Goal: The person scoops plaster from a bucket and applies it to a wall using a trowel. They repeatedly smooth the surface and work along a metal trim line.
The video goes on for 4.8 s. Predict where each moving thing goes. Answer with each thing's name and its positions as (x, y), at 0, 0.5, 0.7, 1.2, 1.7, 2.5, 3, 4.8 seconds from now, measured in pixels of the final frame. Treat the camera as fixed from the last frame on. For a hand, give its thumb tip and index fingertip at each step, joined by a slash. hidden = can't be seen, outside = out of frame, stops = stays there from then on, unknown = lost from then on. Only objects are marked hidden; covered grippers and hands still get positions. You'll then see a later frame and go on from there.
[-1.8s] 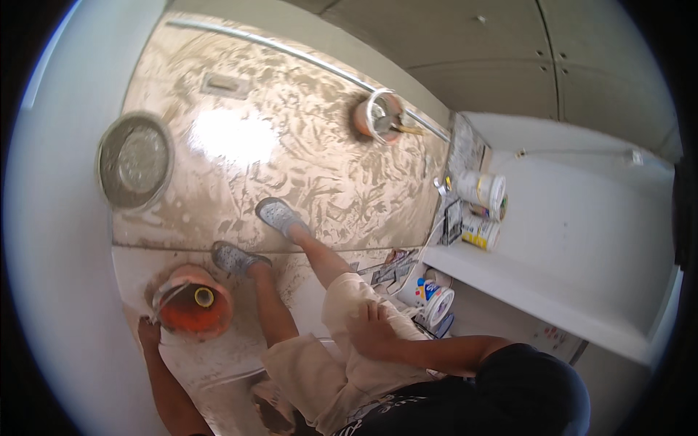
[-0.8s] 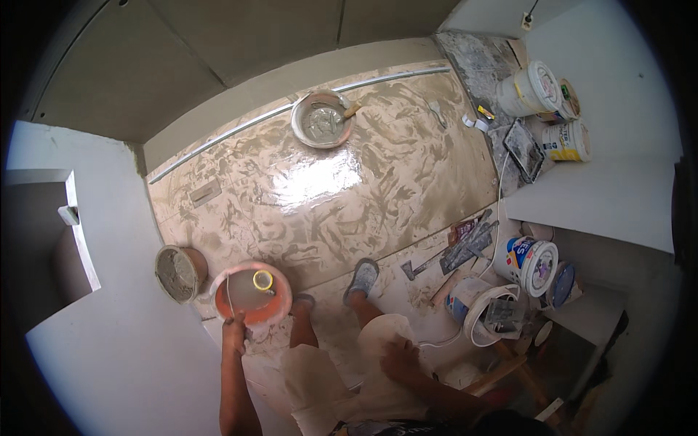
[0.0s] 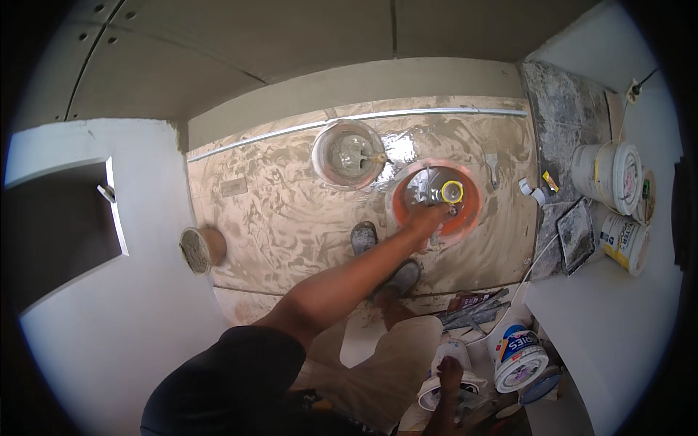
orange water bucket: (437, 201) (456, 163) stops
white-handled paintbrush: (492, 168) (492, 168) (492, 164) (516, 168) (444, 175) (453, 164) (456, 179) (191, 128)
left hand: (444, 205)/(442, 212) (418, 181)/(417, 184) (371, 237)/(361, 237) (377, 326)/(354, 309) (353, 309)/(337, 289) (361, 309)/(346, 294) (366, 308)/(348, 300) (234, 205)/(237, 196)
right hand: (446, 358)/(442, 359) (504, 210)/(506, 210) (489, 183)/(495, 183) (504, 194)/(505, 195) (443, 188)/(443, 190) (457, 187)/(459, 189) (467, 191)/(470, 195) (204, 128)/(209, 128)

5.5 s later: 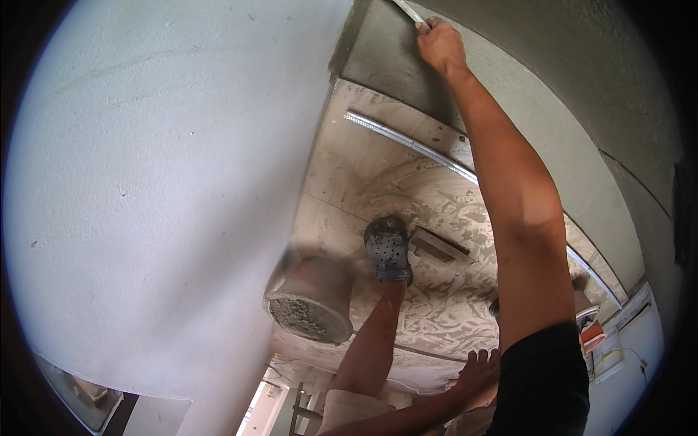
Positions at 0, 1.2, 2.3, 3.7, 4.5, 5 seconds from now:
white-handled paintbrush: (410, 12) (497, 57) (563, 114) (594, 169) (595, 175) (606, 191)
left hand: (500, 377)/(503, 363) (486, 382)/(498, 359) (480, 386)/(487, 364) (462, 382)/(467, 361) (452, 374)/(456, 355) (454, 365)/(455, 346)
right hand: (419, 25)/(425, 27) (508, 83)/(510, 85) (567, 139)/(566, 139) (596, 182)/(595, 181) (596, 181)/(594, 180) (608, 198)/(605, 197)

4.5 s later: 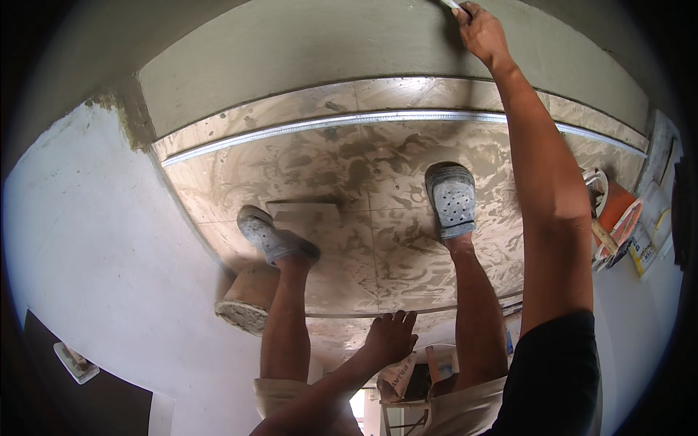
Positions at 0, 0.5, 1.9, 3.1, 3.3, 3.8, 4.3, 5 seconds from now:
white-handled paintbrush: (453, 5) (485, 12) (592, 66) (570, 38) (559, 32) (538, 22) (519, 15) (609, 224)
left hand: (414, 338)/(411, 313) (413, 325)/(408, 303) (499, 310)/(507, 250) (467, 283)/(489, 220) (445, 288)/(470, 225) (402, 291)/(411, 229) (415, 292)/(436, 222) (419, 233)/(456, 174)
right hand: (457, 10)/(460, 13) (495, 16)/(493, 20) (574, 72)/(573, 72) (561, 50)/(559, 47) (551, 45)/(549, 43) (524, 36)/(523, 35) (509, 34)/(507, 34) (616, 237)/(615, 237)

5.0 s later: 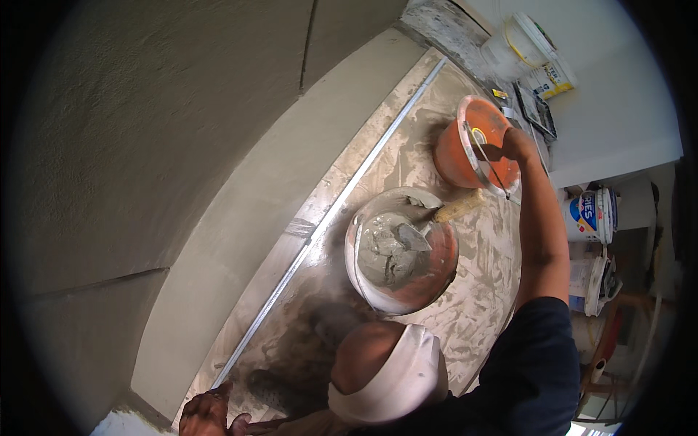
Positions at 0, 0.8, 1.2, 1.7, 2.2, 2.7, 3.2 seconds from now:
white-handled paintbrush: (491, 152) (519, 130) (354, 83) (304, 107) (287, 124) (259, 159) (236, 192)
left hand: (233, 421)/(220, 389) (252, 423)/(230, 392) (257, 424)/(237, 395) (247, 433)/(232, 404) outside/(231, 413) outside/(228, 419) outside/(228, 424)
right hand: (507, 145)/(508, 144) (517, 143)/(522, 145) (354, 100)/(352, 102) (304, 123)/(303, 127) (289, 141)/(288, 144) (265, 174)/(268, 172) (245, 207)/(250, 205)

